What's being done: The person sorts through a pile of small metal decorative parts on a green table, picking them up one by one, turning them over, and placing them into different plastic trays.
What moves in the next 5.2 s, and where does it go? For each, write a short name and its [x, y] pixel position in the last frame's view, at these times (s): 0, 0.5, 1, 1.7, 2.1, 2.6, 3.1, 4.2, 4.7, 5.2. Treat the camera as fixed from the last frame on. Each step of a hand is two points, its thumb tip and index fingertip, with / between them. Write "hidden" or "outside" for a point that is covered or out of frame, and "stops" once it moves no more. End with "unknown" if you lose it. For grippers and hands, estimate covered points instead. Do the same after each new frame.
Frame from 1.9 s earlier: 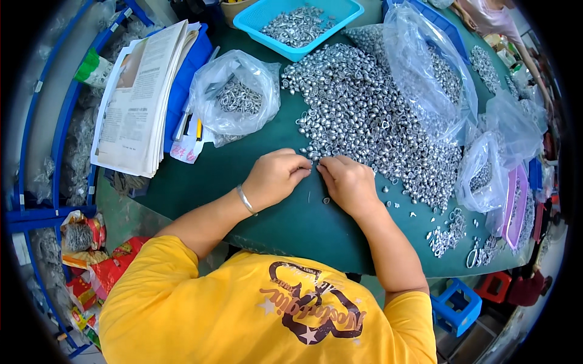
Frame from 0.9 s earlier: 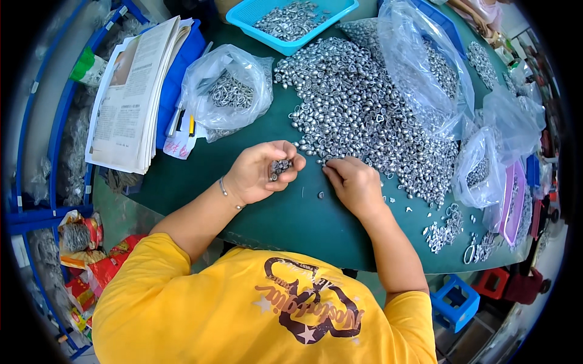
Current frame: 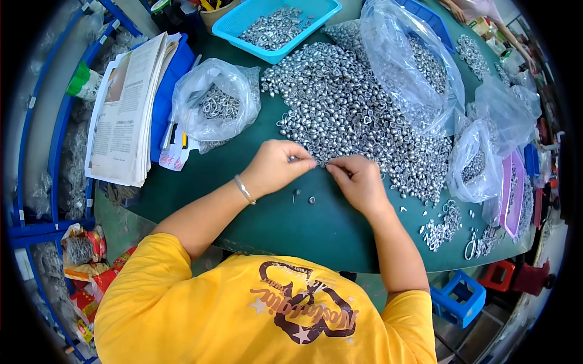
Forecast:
left hand: [310, 164]/[309, 160] [301, 151]/[305, 155] [315, 157]/[315, 153] [303, 156]/[303, 152] [307, 162]/[307, 160] [310, 164]/[313, 161] [303, 180]/[305, 176] [304, 154]/[306, 149] [304, 150]/[307, 149] [324, 155]/[321, 151]
right hand: [333, 167]/[333, 165] [331, 168]/[330, 165] [331, 164]/[330, 162] [337, 165]/[336, 168] [328, 165]/[328, 162] [331, 165]/[327, 154] [339, 181]/[335, 171] [327, 166]/[327, 162] [339, 154]/[337, 156] [368, 148]/[364, 150]

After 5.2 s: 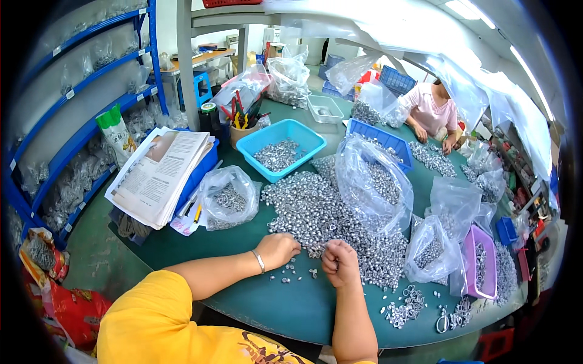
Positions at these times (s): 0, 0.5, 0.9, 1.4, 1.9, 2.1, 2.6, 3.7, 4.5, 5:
handful of small silver metal parts: hidden hidden hidden hidden [265, 249] [274, 252] [270, 250] [441, 254] hidden hidden
left hand: [298, 252]/[297, 249] [290, 233]/[289, 231] [297, 245]/[295, 243] [289, 254]/[287, 252] [284, 247]/[285, 246] [285, 264]/[284, 261] [282, 234]/[282, 245] [278, 234]/[284, 230] [280, 263]/[283, 260] [294, 278]/[299, 267]
right hand: [331, 244]/[328, 245] [338, 244]/[333, 241] [337, 239]/[330, 245] [307, 246]/[310, 246] [303, 266]/[304, 265] [297, 272]/[298, 270] [302, 272]/[303, 271] [457, 240]/[446, 245] [320, 274]/[322, 271] [309, 269]/[305, 268]

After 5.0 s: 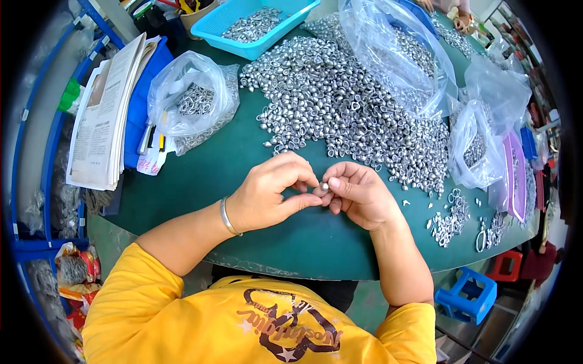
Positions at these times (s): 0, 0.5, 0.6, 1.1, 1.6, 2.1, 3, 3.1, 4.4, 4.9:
small silver metal cap: [298, 199] [298, 199] [298, 199] [298, 199] [298, 199] [296, 211] [299, 176] [297, 176] [296, 147] hidden
small silver domed part: hidden hidden hidden [304, 197] [304, 197] [313, 191] [325, 178] [321, 180] hidden hidden
left hand: [313, 199]/[317, 181] [276, 141]/[284, 131] [275, 142]/[284, 131] [285, 196]/[283, 186] [291, 194]/[294, 186] [294, 210]/[300, 204] [291, 170]/[302, 168] [290, 171]/[302, 171] [284, 140]/[292, 141] [267, 39]/[273, 37]
right hand: [333, 180]/[325, 179] [311, 178]/[311, 172] [313, 177]/[312, 172] [328, 164]/[326, 164] [326, 174]/[329, 176] [321, 205]/[327, 190] [326, 179]/[324, 167] [322, 182]/[325, 166] unknown

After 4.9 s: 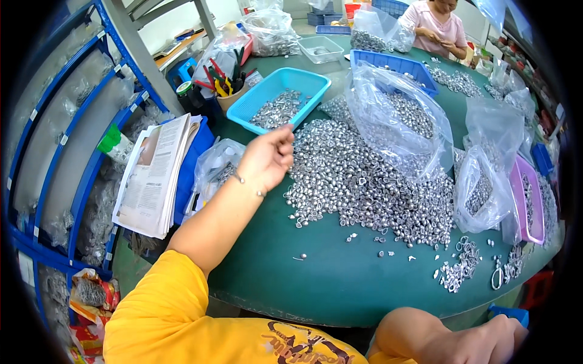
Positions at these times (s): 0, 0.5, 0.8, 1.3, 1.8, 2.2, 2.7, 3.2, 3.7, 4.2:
handful of small silver metal parts: hidden hidden hidden hidden [330, 282] [332, 283] [333, 281] [341, 295] [340, 303] [340, 305]
left hand: [286, 128]/[291, 124] [304, 250]/[306, 243] [316, 256]/[316, 252] [316, 257]/[319, 252] [339, 263]/[339, 276] [338, 261]/[343, 276] [338, 258]/[339, 271] [353, 278]/[357, 291] [353, 290]/[364, 294] [354, 293]/[364, 297]

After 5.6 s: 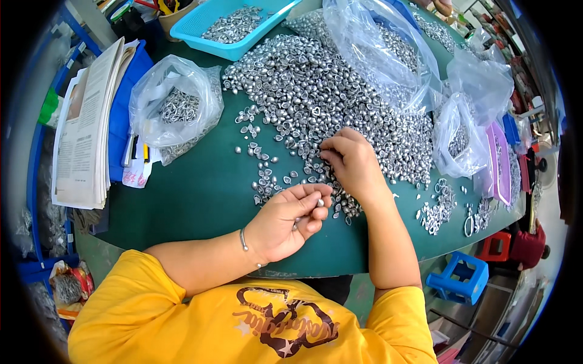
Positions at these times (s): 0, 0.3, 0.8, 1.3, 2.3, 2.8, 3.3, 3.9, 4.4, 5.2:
handful of small silver metal parts: [297, 223] [295, 224] [296, 227] [281, 210] [248, 174] hidden hidden [259, 163] [250, 173] hidden
left hand: [315, 195]/[328, 190] [314, 195]/[325, 188] [318, 206]/[325, 203] [273, 159]/[271, 151] [265, 143]/[273, 153] [282, 183]/[283, 177] [285, 186]/[286, 182] [288, 167]/[291, 166] [261, 152]/[267, 154] [290, 178]/[291, 169]
right hand: [327, 152]/[328, 145] [338, 154]/[335, 147] [357, 154]/[352, 139] [303, 170]/[302, 166] [335, 143]/[325, 155] [305, 186]/[303, 179] [348, 148]/[337, 158] [317, 196]/[314, 186] [326, 160]/[322, 161] [316, 176]/[317, 175]

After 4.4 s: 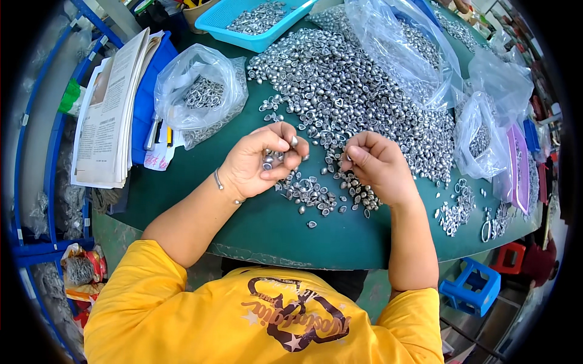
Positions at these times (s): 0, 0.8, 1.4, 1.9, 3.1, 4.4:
handful of small silver metal parts: [272, 159] hidden hidden [300, 152] [285, 176] [298, 161]
left hand: [284, 139]/[290, 141] [312, 167]/[314, 158] [316, 157]/[315, 153] [329, 163]/[330, 161] [312, 146]/[317, 155] [320, 170]/[319, 169]
right hand: [349, 150]/[344, 152] [338, 167]/[339, 166] [350, 166]/[348, 161] [395, 135]/[391, 136] [346, 159]/[345, 158] [341, 176]/[339, 174]

